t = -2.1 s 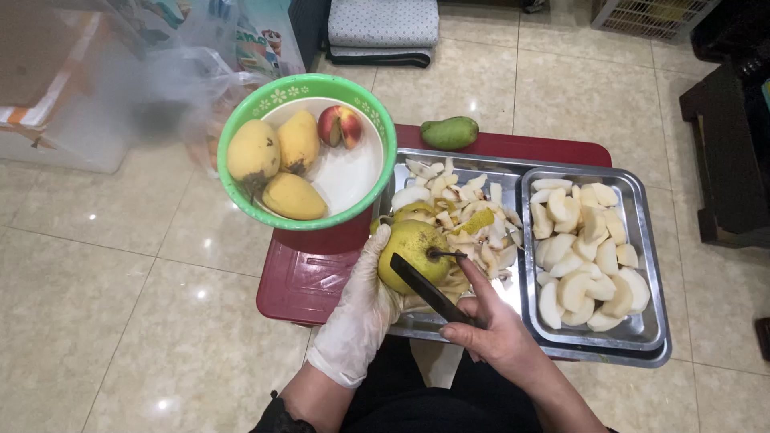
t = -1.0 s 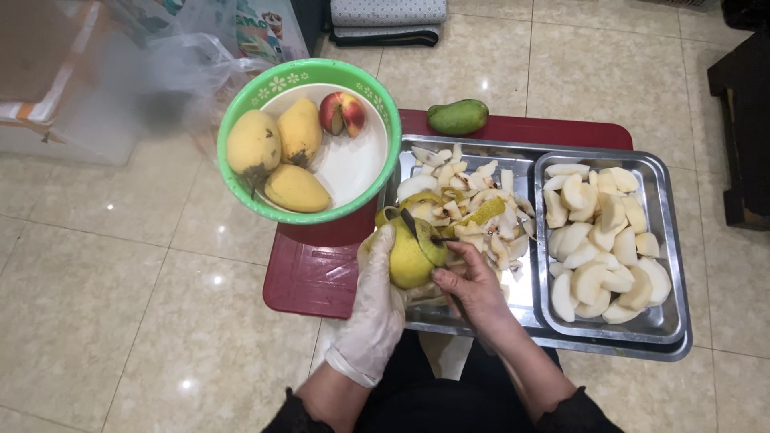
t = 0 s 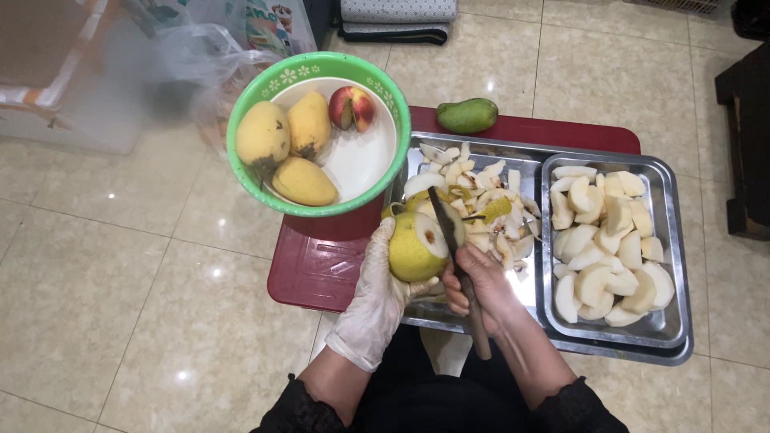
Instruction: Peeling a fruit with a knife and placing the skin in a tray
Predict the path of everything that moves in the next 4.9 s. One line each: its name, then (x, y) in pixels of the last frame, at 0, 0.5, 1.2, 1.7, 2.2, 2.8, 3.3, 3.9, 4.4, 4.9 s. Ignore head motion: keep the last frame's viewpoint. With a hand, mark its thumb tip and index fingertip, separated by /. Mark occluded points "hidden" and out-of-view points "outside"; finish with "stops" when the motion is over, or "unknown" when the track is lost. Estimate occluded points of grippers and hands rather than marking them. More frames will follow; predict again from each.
yellow-green pear: (417, 247) (410, 237) (408, 235) (401, 234) (409, 241) (400, 237) (406, 240) stops
dark-bladed knife with wooden handle: (461, 267) (482, 246) (443, 279) (446, 274) (455, 272) (458, 301) (447, 290) (444, 284) (455, 283) (470, 279)
left hand: (395, 215)/(398, 229) (377, 209)/(407, 225) (385, 214)/(394, 220) (389, 223)/(374, 208) (362, 217)/(386, 207) (381, 242)/(396, 206) (406, 277)/(378, 198) (432, 287)/(381, 206) (441, 290)/(394, 202) (420, 295)/(406, 207)
right hand: (458, 248)/(450, 256) (491, 209)/(467, 235) (438, 285)/(440, 238) (437, 271)/(435, 237) (452, 281)/(445, 240) (455, 312)/(449, 252) (442, 292)/(446, 241) (436, 283)/(444, 232) (444, 269)/(448, 232) (464, 268)/(462, 239)

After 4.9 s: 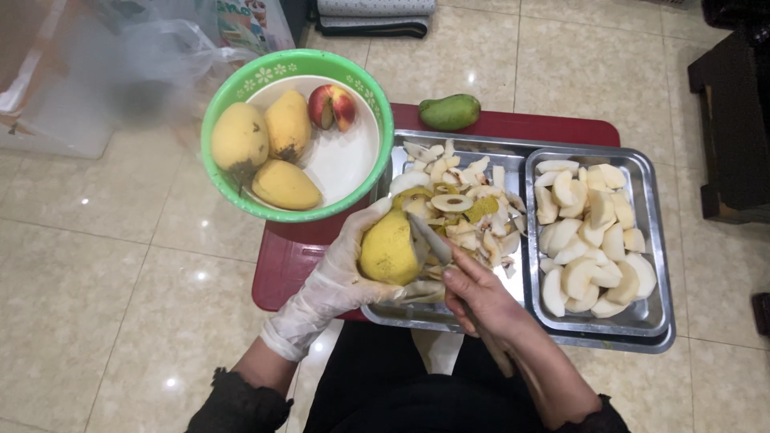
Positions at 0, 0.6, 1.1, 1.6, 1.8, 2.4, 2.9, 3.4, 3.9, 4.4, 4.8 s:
yellow-green pear: (393, 248) (390, 250) (395, 242) (393, 242) (393, 242) (399, 248) (401, 257) (407, 245) (408, 250) (405, 259) (406, 262)
dark-bladed knife with wooden handle: (455, 279) (479, 267) (443, 287) (441, 263) (440, 264) (453, 272) stops
left hand: (405, 299)/(388, 209) (383, 275)/(366, 210) (395, 271)/(364, 217) (405, 265)/(364, 214) (405, 265)/(363, 212) (388, 275)/(375, 217) (373, 270)/(385, 230) (373, 239)/(380, 204) (384, 234)/(385, 214) (367, 232)/(395, 224) (371, 227)/(410, 226)
right hand: (449, 269)/(446, 239) (476, 256)/(467, 217) (424, 291)/(438, 234) (429, 266)/(428, 232) (433, 266)/(436, 228) (444, 277)/(441, 230) (450, 279)/(444, 227) (447, 277)/(447, 235) (441, 282)/(443, 232) (447, 286)/(449, 230) (449, 277)/(444, 247)

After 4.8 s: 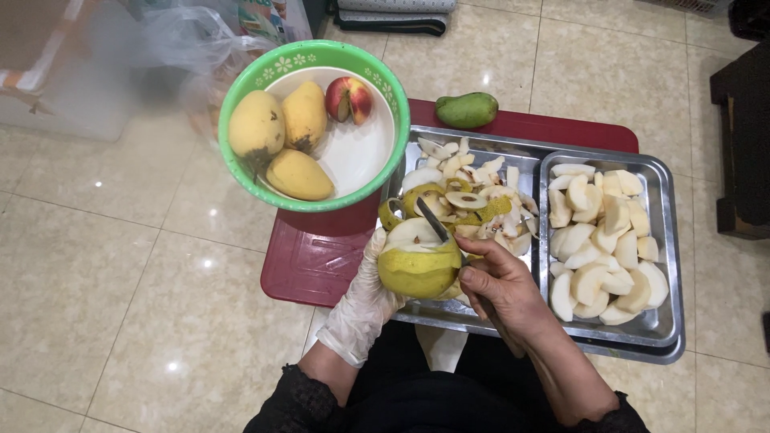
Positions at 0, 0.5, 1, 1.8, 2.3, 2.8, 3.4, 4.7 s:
yellow-green pear: (417, 256) (419, 250) (415, 257) (431, 241) (426, 235) (422, 240) (422, 252) (418, 254)
left hand: (385, 219)/(423, 221) (386, 207)/(416, 206) (385, 193)/(421, 207) (390, 232)/(415, 214) (431, 256)/(408, 214) (420, 267)/(406, 218) (399, 278)/(401, 221) (380, 268)/(395, 245)
right hand: (461, 273)/(457, 243) (443, 285)/(459, 223) (452, 287)/(449, 245) (467, 273)/(469, 235) (452, 274)/(481, 216) (454, 272)/(459, 231) (467, 273)/(465, 242) (458, 286)/(458, 239)

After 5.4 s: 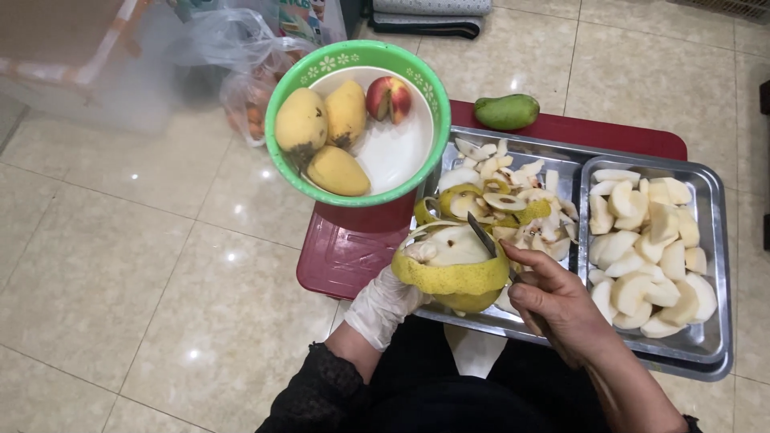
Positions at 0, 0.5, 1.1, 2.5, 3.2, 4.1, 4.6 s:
yellow-green pear: (463, 265) (486, 248) (469, 249) (450, 270) (455, 275) (464, 269) (460, 267)
dark-bladed knife with wooden handle: (514, 278) (534, 259) (529, 282) (501, 309) (504, 297) (514, 299) (506, 293)
left hand: (468, 231)/(481, 217) (467, 219)/(481, 212) (472, 244)/(471, 225) (431, 263)/(445, 229) (445, 261)/(443, 225) (437, 263)/(446, 225) (457, 289)/(449, 230)
right hand: (511, 290)/(502, 248) (529, 272)/(532, 231) (529, 274)/(517, 245) (492, 323)/(496, 261) (493, 305)/(491, 258) (494, 316)/(500, 270) (491, 310)/(500, 254)

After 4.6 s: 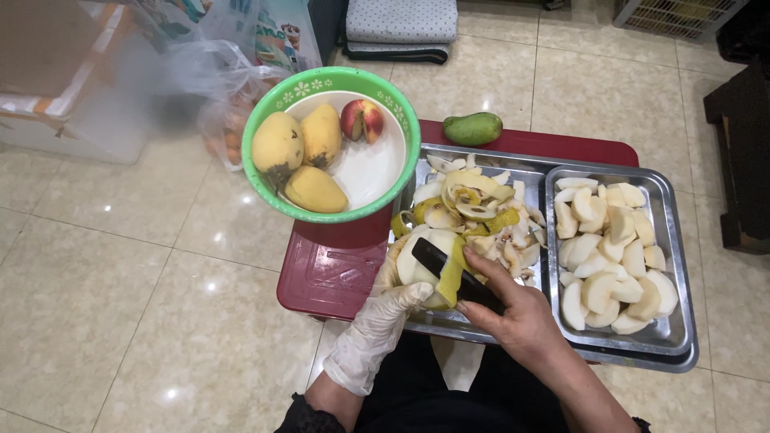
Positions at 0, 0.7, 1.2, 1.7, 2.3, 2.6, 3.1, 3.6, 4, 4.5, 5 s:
yellow-green pear: (431, 267) (421, 268) (420, 278) (416, 283) (401, 270) (394, 272) (389, 278) (389, 286) (386, 290) (391, 278) (397, 274)
dark-bladed knife with wooden handle: (476, 291) (474, 284) (474, 283) (468, 288) (450, 296) (443, 289) (448, 293) (444, 289) (441, 296) (452, 286) (451, 290)
left hand: (427, 287)/(420, 234) (416, 299)/(413, 221) (404, 305)/(416, 233) (391, 313)/(419, 234) (396, 290)/(405, 230) (386, 288)/(400, 235) (375, 298)/(399, 234) (375, 306)/(398, 240) (369, 314)/(397, 246) (362, 296)/(392, 224) (382, 294)/(402, 231)
right hand: (463, 308)/(469, 255) (467, 300)/(464, 247) (469, 294)/(462, 263) (466, 292)/(456, 264) (435, 315)/(442, 254) (436, 309)/(433, 261) (440, 311)/(433, 255) (444, 302)/(434, 273) (435, 306)/(423, 265) (449, 305)/(444, 268) (440, 310)/(441, 253)

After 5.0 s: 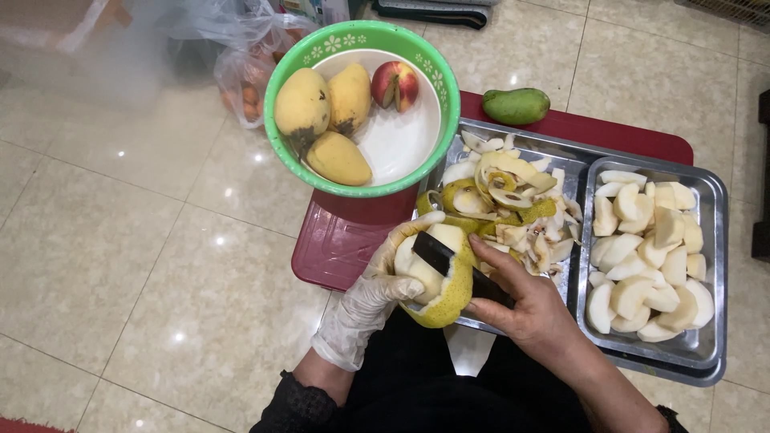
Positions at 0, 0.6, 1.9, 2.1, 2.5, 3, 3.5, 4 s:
yellow-green pear: (432, 267) (428, 273) (439, 250) (436, 251) (432, 248) (430, 253) (427, 259) (434, 266)
dark-bladed knife with wooden handle: (482, 285) (480, 280) (483, 273) (477, 277) (479, 274) (483, 270) (484, 265) (491, 271)
left hand: (416, 289)/(438, 218) (409, 295)/(428, 229) (416, 286)/(429, 196) (432, 281)/(436, 202) (429, 276)/(428, 199) (439, 302)/(434, 202) (433, 307)/(434, 206) (425, 321)/(438, 216)
right hand: (468, 305)/(474, 244) (479, 287)/(471, 257) (472, 294)/(474, 249) (464, 300)/(468, 242) (468, 298)/(476, 235) (474, 290)/(469, 238) (476, 289)/(470, 242) (482, 282)/(471, 243)

